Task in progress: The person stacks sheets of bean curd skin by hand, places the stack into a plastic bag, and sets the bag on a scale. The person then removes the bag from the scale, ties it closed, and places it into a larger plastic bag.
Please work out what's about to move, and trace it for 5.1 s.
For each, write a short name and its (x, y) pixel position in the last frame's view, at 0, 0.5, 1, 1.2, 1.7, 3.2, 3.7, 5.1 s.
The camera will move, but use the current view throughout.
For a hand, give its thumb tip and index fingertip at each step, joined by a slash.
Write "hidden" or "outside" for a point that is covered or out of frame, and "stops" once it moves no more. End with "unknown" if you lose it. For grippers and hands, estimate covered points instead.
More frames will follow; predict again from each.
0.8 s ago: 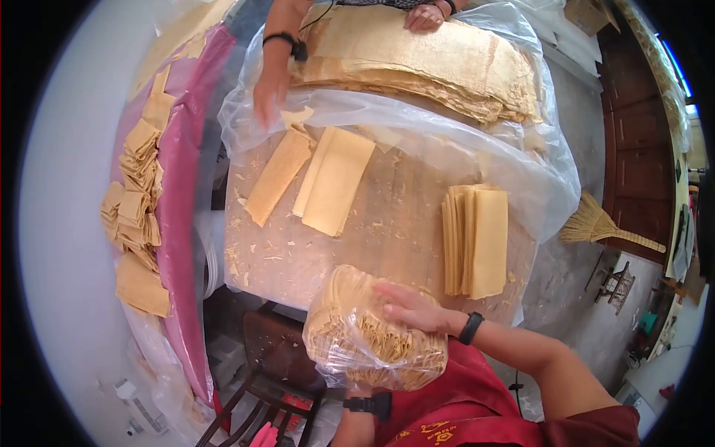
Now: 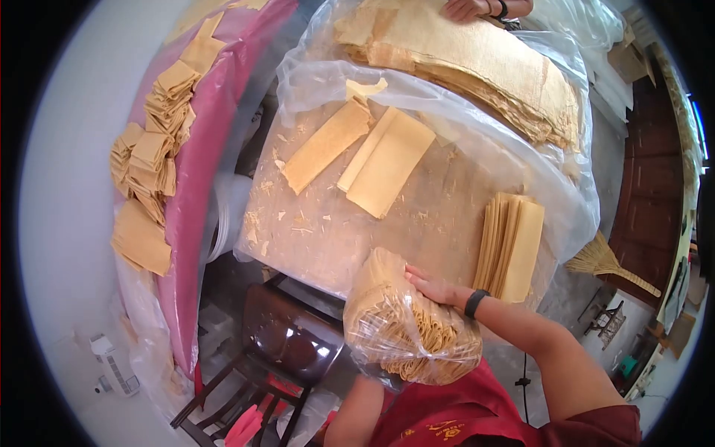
bundle of empty plastic bags: (313, 416) (313, 416) (313, 416) (313, 416) (307, 414) (304, 421) (321, 434) outside
left hand: (366, 319)/(384, 307) (379, 336)/(395, 321) (330, 381)/(331, 372) (303, 425)/(304, 424) (301, 432)/(302, 433) (302, 424)/(285, 422) (325, 445)/(325, 438) outside
right hand: (407, 277)/(407, 266) (439, 297)/(431, 282) (482, 290)/(470, 286) (474, 340)/(459, 333) outside outside unknown

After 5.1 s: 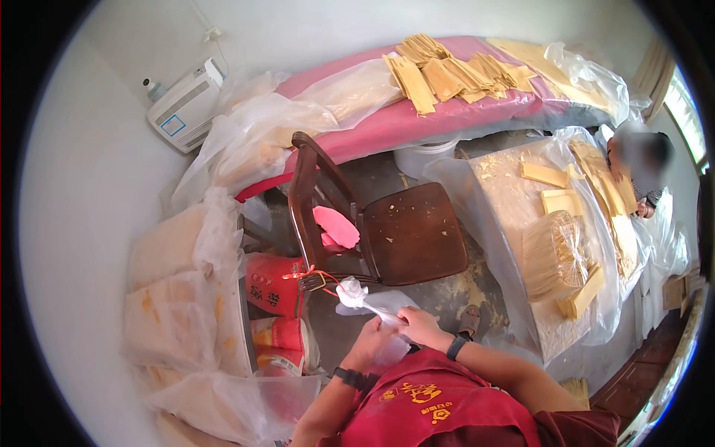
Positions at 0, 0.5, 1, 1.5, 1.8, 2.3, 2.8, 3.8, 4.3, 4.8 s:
large clear plastic bag: (389, 330) (386, 323) (393, 317) (413, 279) (425, 274) (474, 284) (514, 274) (612, 245) (588, 224) (577, 242)
bundle of empty plastic bags: (373, 308) (370, 305) (357, 298) (357, 298) (357, 298) (357, 298) (357, 298) hidden hidden hidden
left hand: (394, 329)/(397, 320) (372, 332)/(370, 327) (407, 318)/(403, 315) (445, 299)/(444, 301) (448, 287)/(449, 290) (472, 288)/(473, 288) (439, 275)/(433, 270) (611, 261)/(602, 261) (573, 192)/(574, 193) (549, 212)/(554, 212)
right hand: (396, 325)/(400, 317) (405, 310)/(407, 307) (425, 340)/(424, 339) (443, 324)/(453, 300) (464, 305)/(467, 301) (485, 299)/(492, 300) (570, 250)/(570, 258) (633, 244)/(633, 242) (603, 260)/(605, 254) (575, 304)/(577, 296)

